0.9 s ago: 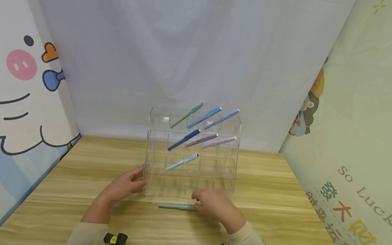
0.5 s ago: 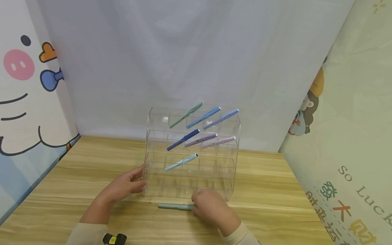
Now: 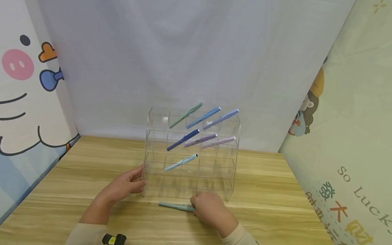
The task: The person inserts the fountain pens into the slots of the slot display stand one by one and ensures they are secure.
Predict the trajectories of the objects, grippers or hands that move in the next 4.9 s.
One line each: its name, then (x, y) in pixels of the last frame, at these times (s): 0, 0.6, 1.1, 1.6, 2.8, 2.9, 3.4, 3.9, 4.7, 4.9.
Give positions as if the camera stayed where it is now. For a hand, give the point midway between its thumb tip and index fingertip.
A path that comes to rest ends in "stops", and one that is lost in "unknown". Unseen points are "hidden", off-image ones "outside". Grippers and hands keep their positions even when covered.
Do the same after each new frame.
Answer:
pale gray-green fountain pen: (178, 206) (177, 206) (195, 199) (211, 174) (209, 158) (207, 159) (202, 162) (200, 164) stops
right hand: (192, 205) (190, 200) (200, 174) (219, 152) (215, 145) (214, 146) (208, 149) (206, 151) stops

